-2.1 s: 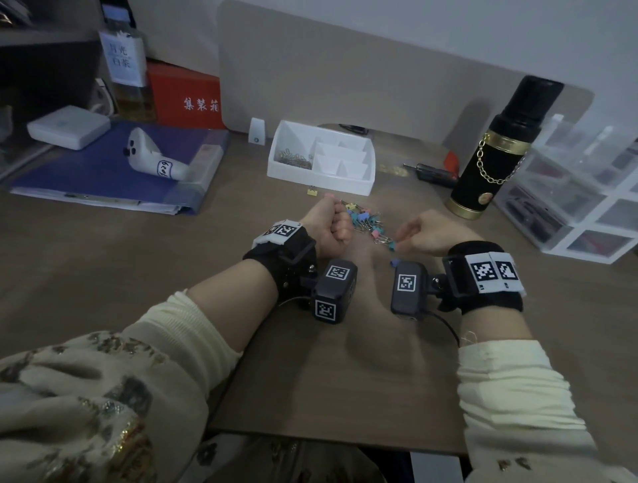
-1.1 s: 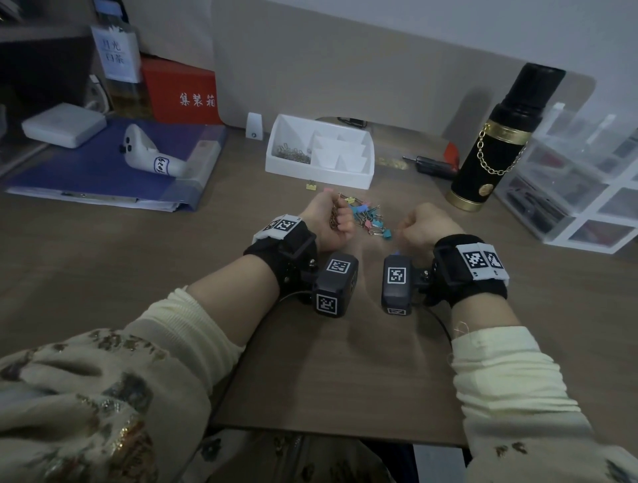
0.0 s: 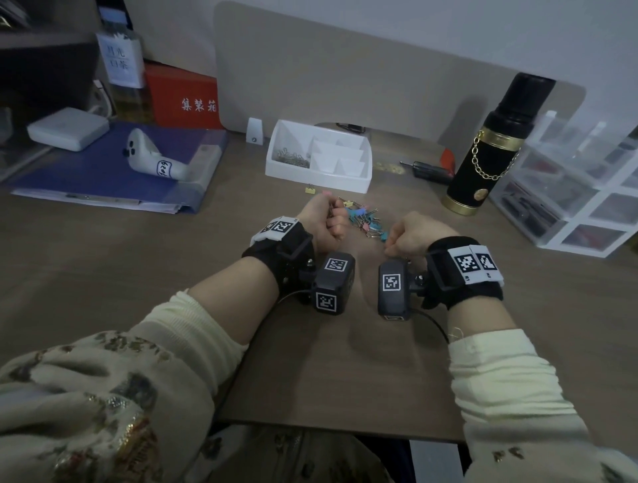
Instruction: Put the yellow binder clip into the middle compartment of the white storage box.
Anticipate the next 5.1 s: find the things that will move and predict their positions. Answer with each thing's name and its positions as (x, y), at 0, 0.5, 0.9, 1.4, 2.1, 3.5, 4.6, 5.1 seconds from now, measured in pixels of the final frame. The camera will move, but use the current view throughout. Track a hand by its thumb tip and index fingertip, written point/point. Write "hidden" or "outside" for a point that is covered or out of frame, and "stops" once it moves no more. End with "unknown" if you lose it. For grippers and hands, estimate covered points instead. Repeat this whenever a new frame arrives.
left hand: (342, 204)/(334, 205) (323, 197)/(317, 195) (316, 194)/(319, 191) (304, 192)/(295, 190) (303, 191)/(296, 190) (289, 186)/(280, 187) (291, 190)/(282, 189) (322, 196)/(320, 193)
right hand: (386, 254)/(388, 250) (366, 214)/(371, 203) (381, 215)/(383, 219) (336, 231)/(333, 220) (343, 208)/(340, 213) (337, 230)/(332, 233) (327, 230)/(323, 229) (312, 183)/(308, 181)

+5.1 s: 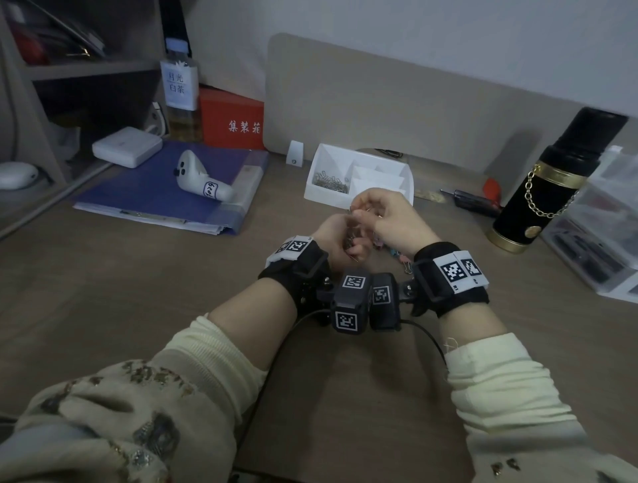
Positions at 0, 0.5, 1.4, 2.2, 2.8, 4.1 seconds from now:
left hand: (362, 225)/(362, 223) (352, 225)/(347, 222) (333, 214)/(325, 215) stops
right hand: (355, 213)/(351, 211) (385, 206)/(373, 206) (376, 243)/(380, 247) (405, 242)/(404, 239) (379, 232)/(381, 231) (402, 235)/(400, 230)

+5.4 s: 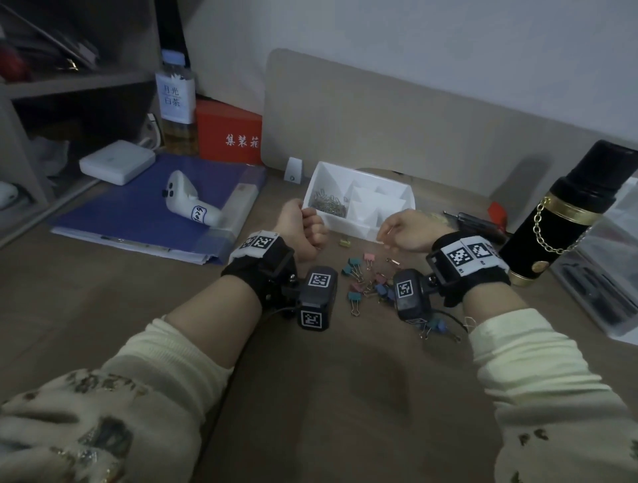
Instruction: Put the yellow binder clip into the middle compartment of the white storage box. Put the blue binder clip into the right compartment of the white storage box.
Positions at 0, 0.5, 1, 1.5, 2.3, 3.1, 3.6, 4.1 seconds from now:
bunch of silver paper clips: hidden hidden hidden (332, 166) hidden (330, 207) stops
left hand: (306, 206)/(301, 214) (314, 160)/(314, 155) (321, 158)/(325, 154) (317, 141)/(342, 160) (288, 123)/(308, 136) (307, 172)/(325, 179) (299, 163)/(312, 170) (309, 176)/(321, 182)
right hand: (388, 236)/(378, 243) (350, 149)/(336, 171) (346, 159)/(325, 186) (354, 158)/(327, 186) (392, 173)/(363, 199) (370, 253)/(367, 249) (351, 188)/(348, 192) (366, 213)/(361, 213)

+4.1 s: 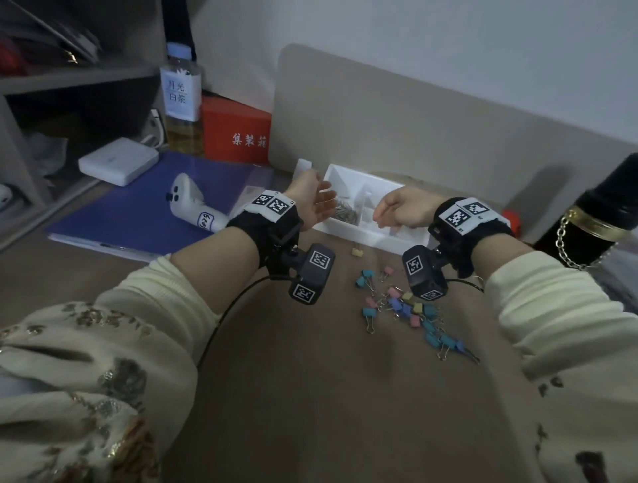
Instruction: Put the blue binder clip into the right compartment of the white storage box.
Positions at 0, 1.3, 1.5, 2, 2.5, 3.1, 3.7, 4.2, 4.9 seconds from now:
bunch of pink binder clips: hidden hidden hidden hidden (345, 266) (326, 259) (334, 264) (336, 266) (340, 269)
left hand: (322, 180)/(334, 187) (353, 250)/(364, 257) (357, 244)/(375, 255) (339, 250)/(344, 253) (339, 245)/(356, 253) (329, 247)/(336, 249) (336, 247)/(347, 254) (345, 252)/(349, 254) (341, 251)/(353, 261)
right hand: (380, 221)/(374, 221) (380, 274)/(379, 265) (372, 250)/(368, 242) (395, 288)/(382, 274) (365, 251)/(369, 253) (355, 301)/(357, 284) (362, 287)/(366, 288) (403, 237)/(391, 235) (401, 294)/(405, 288)

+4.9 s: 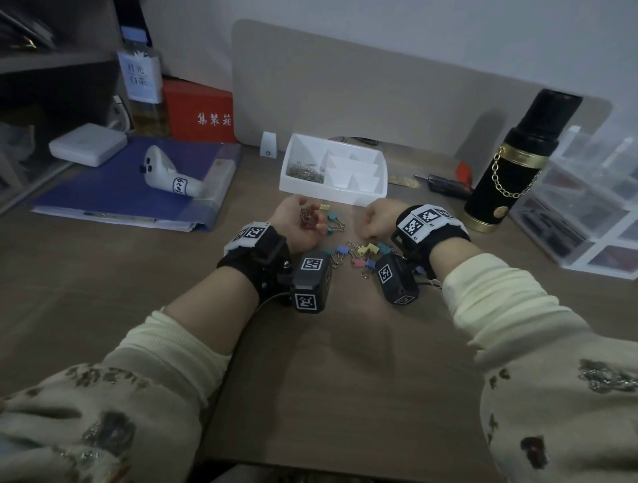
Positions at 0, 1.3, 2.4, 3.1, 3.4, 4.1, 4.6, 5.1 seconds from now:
bunch of pink binder clips: (308, 216) (307, 221) hidden hidden hidden (320, 208) hidden hidden
left hand: (308, 201)/(318, 206) (317, 212)/(321, 214) (345, 213)/(344, 215) (344, 215)/(344, 216) (335, 203)/(334, 208) (320, 193)/(328, 199) (327, 148)/(337, 155) (336, 140)/(343, 147)
right hand: (366, 236)/(369, 231) (350, 264)/(365, 256) (354, 201)/(357, 202) (398, 265)/(403, 261) (386, 240)/(361, 231) (388, 218)/(369, 209) (373, 159)/(366, 166) (342, 178)/(341, 177)

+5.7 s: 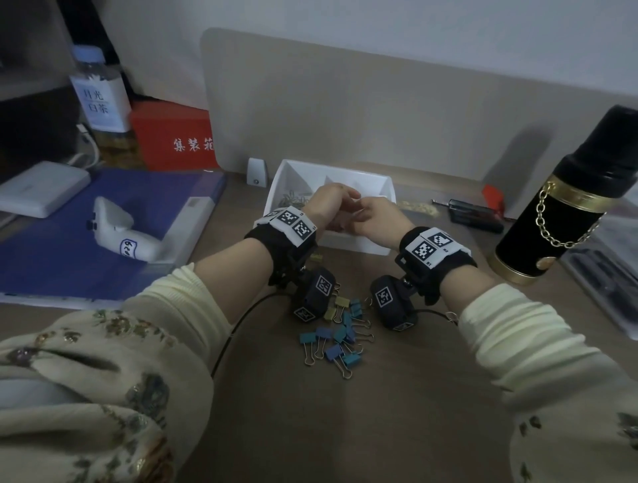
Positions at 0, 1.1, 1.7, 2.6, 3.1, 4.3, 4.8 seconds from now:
teal binder clip: hidden hidden (379, 320) (271, 304) (279, 312) (283, 316) (273, 325)
teal binder clip: hidden hidden hidden (306, 341) (322, 312) (302, 316) (280, 342)
left hand: (348, 205)/(360, 199) (308, 253)/(322, 261) (291, 279)/(298, 279) (264, 280)/(281, 285) (278, 280)/(288, 295) (293, 287)/(316, 300) (292, 295)/(298, 307)
right hand: (349, 225)/(346, 217) (365, 323)/(357, 303) (390, 330)/(392, 315) (301, 342)/(301, 310) (305, 319)/(319, 306) (334, 299)/(339, 282) (341, 321)/(341, 303)

